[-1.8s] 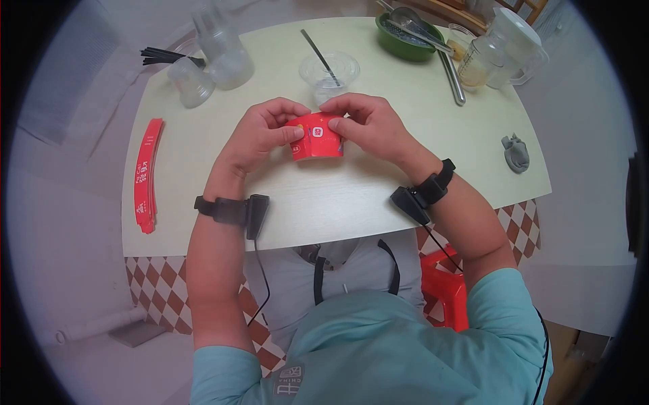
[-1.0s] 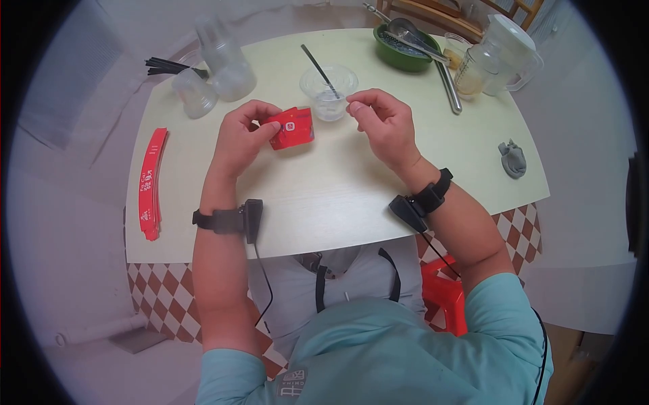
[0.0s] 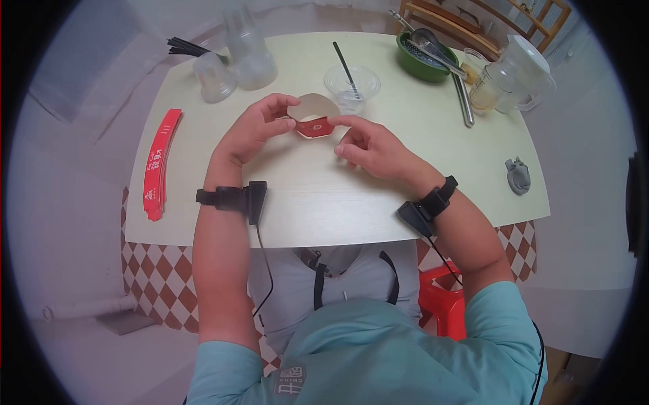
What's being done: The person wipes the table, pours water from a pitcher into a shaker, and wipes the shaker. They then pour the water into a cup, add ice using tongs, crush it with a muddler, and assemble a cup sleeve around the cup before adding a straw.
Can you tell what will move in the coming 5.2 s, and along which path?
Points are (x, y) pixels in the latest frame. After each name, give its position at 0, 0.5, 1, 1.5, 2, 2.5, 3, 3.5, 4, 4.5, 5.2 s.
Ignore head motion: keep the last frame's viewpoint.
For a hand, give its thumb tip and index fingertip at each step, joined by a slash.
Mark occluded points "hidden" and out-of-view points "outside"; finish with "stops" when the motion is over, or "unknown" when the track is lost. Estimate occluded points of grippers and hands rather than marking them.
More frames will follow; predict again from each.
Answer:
red paper cup sleeve: (313, 116) (317, 119) (314, 125) (316, 125) (317, 127) (318, 128) (320, 137) (323, 140) (320, 129) (350, 57) (369, 41)
clear lidded cup with black straw: (351, 90) (351, 90) (351, 90) (351, 90) (351, 90) (352, 85) (322, 100) (320, 115) (317, 105) (348, 42) (370, 29)
left hand: (293, 124)/(298, 102) (306, 124)/(306, 111) (305, 128)/(308, 105) (307, 130)/(310, 99) (308, 123)/(307, 107) (317, 128)/(309, 97) (317, 128)/(310, 96) (314, 139)/(312, 100) (327, 135)/(315, 98) (356, 57)/(339, 41) (358, 43)/(351, 27)
right hand: (339, 149)/(331, 130) (343, 137)/(336, 119) (342, 135)/(336, 123) (339, 137)/(337, 117) (378, 100)/(388, 75) (349, 99)/(357, 72) (325, 121)/(332, 86) (340, 132)/(345, 83) (380, 110)/(375, 107) (393, 96)/(389, 113) (391, 100)/(393, 118)

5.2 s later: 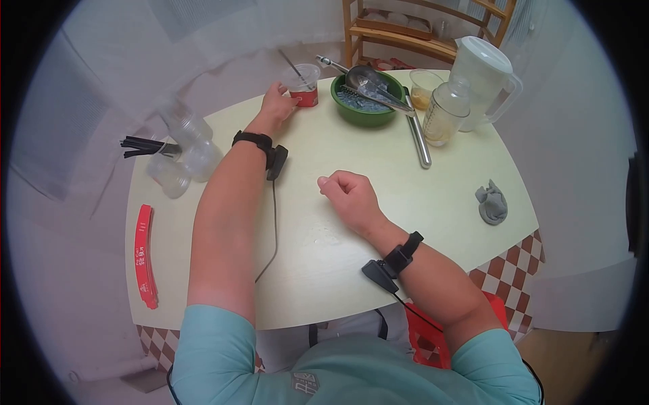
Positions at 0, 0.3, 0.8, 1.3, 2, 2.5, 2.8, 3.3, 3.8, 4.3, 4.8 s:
clear plastic cup: (168, 174) (168, 174) (167, 175) (165, 170) (131, 170) (285, 171) (288, 178) (262, 181) (272, 181) stops
left hand: (296, 101)/(287, 84) (283, 118)/(274, 104) (158, 163)/(143, 157) (155, 159)/(138, 154) (112, 184)/(111, 184) (251, 202)/(258, 183) (300, 209)/(274, 172) (262, 198)/(256, 170) (278, 209)/(258, 171) stops
right hand: (321, 180)/(329, 197) (320, 180)/(326, 196) (323, 175)/(326, 193) (324, 175)/(326, 193) (323, 177)/(326, 194) (317, 183)/(315, 182) (313, 192)/(311, 184) (315, 191)/(312, 189) (367, 128)/(372, 116) (382, 106)/(394, 106) (387, 107)/(392, 110)

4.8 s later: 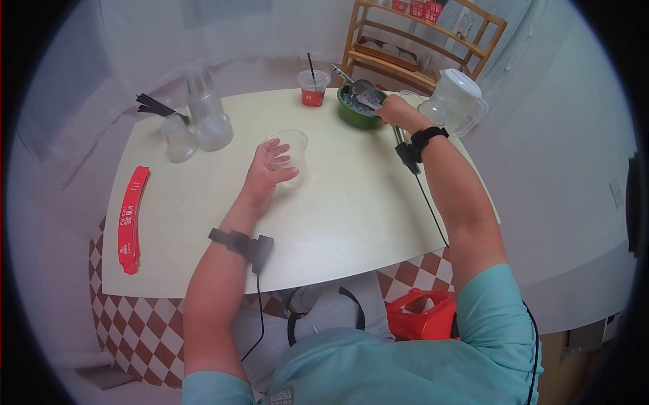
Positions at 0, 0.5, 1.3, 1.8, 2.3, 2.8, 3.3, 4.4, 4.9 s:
metal tongs: (369, 100) (365, 92) (371, 98) (368, 99) (338, 124) (373, 100) (368, 100) (369, 102) (368, 106)
right hand: (383, 113)/(386, 116) (385, 104)/(386, 108) (379, 109)/(387, 110) (381, 109)/(387, 109) (363, 141)/(361, 137) (385, 111)/(392, 113) (381, 107)/(384, 109) (375, 112)/(384, 112) (379, 110)/(392, 110)

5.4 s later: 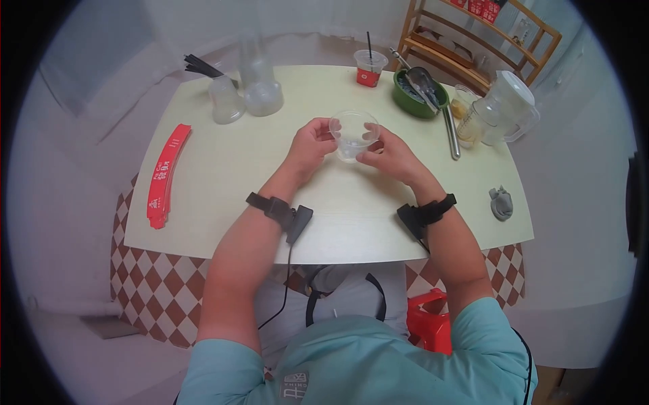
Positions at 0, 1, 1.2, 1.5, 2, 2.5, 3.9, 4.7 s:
clear plastic shaker: (478, 122) (478, 122) (478, 122) (478, 122) (478, 122) (489, 123) (432, 162) (420, 157)
small clear shaker cap: hidden hidden hidden (496, 106) (496, 106) (496, 105) (440, 129) (305, 98)
left hand: (337, 143)/(339, 123) (319, 120)/(324, 132) (317, 119)/(323, 127) (324, 140)/(323, 124) (356, 156)/(340, 118) (350, 152)/(334, 116) (408, 127)/(408, 101) (294, 89)/(298, 84)
right hand: (360, 156)/(364, 132) (357, 153)/(361, 131) (356, 154)/(360, 132) (357, 156)/(360, 133) (362, 155)/(361, 137) (480, 112)/(509, 125) (415, 159)/(439, 135) (406, 156)/(429, 128)

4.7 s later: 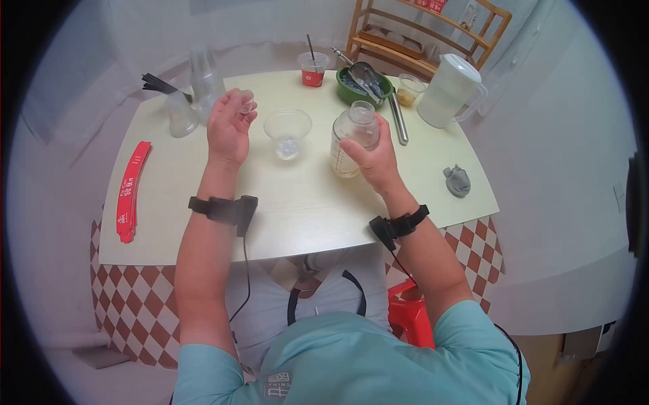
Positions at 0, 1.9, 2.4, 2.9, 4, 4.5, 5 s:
clear plastic shaker: (354, 141) (332, 114) (332, 115) (348, 120) (357, 124) (352, 124) (399, 154)
small clear shaker cap: (245, 102) (252, 111) (252, 111) (253, 113) (364, 93) (359, 93) (415, 130)
left hand: (235, 95)/(239, 90) (247, 107)/(252, 105) (247, 107)/(251, 104) (249, 109)/(251, 103) (368, 104)/(366, 82) (261, 90)/(257, 109) (230, 111)/(238, 113)
right hand: (342, 142)/(366, 114) (332, 131)/(321, 94) (330, 137)/(329, 96) (336, 123)/(353, 94) (348, 127)/(360, 98) (346, 127)/(360, 98) (386, 158)/(411, 134)

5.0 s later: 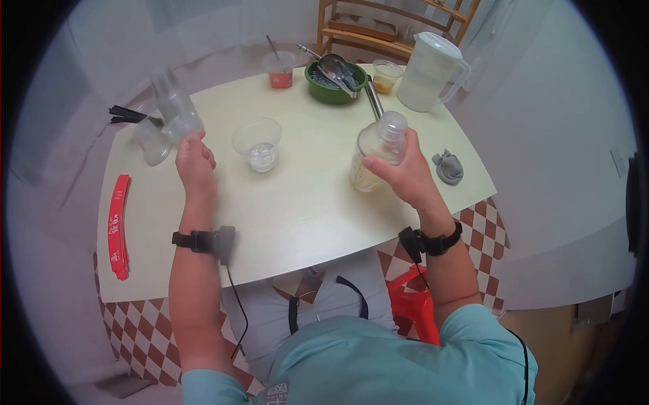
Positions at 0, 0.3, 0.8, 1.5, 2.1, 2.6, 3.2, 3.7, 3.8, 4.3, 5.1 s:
clear plastic shaker: (378, 154) (425, 130) (404, 94) stops
small clear shaker cap: (392, 125) (442, 105) (416, 72) stops
clear plastic cup lid: hidden hidden hidden hidden hidden (186, 125) (187, 125) (256, 126) (267, 136) stops
left hand: (194, 135)/(203, 135) (202, 139)/(202, 133) (210, 135)/(211, 133) (231, 141)/(235, 135) (195, 132)/(192, 127) (196, 124)/(185, 114) (194, 117)/(182, 110) (263, 146)/(256, 117) (275, 157)/(268, 127) (279, 159)/(267, 127) (273, 158)/(256, 116)
right hand: (364, 161)/(390, 127) (413, 121)/(440, 115) (393, 81)/(423, 81) (270, 163)/(281, 137) (269, 162)/(276, 128) (267, 162)/(275, 130) (267, 163)/(276, 131) (267, 163)/(275, 134) (267, 161)/(274, 135) (283, 143)/(277, 114) (275, 143)/(274, 118)

